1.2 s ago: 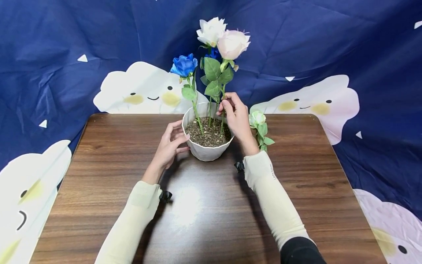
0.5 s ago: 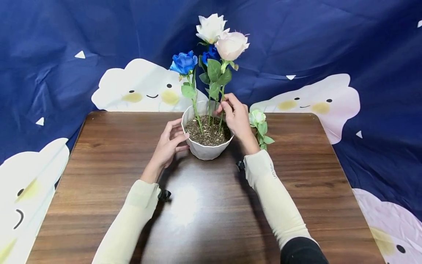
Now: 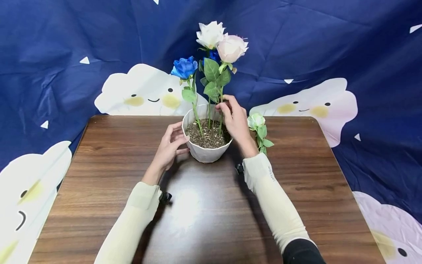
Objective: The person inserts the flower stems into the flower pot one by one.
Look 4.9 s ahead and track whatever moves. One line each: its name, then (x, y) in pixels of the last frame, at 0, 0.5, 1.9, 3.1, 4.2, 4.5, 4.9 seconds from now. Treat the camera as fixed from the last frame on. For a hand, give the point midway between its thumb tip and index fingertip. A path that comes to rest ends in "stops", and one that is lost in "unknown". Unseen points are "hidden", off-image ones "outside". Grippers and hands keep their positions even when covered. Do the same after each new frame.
light green rose: (260, 139) (260, 139) (260, 139) (271, 136) (293, 113) (296, 99) (294, 82)
right hand: (226, 101) (253, 108) (271, 154) (269, 148) (276, 124) (277, 114) (271, 100)

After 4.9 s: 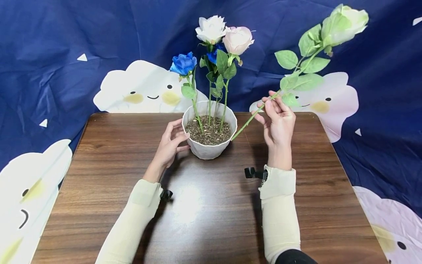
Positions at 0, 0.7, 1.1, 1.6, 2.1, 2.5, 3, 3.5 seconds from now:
light green rose: (296, 76) (244, 75) (221, 78) (217, 80) (216, 81) (216, 80) (207, 83) (201, 87)
right hand: (272, 96) (232, 99) (219, 107) (215, 110) (215, 112) (214, 113) (213, 115) (211, 118)

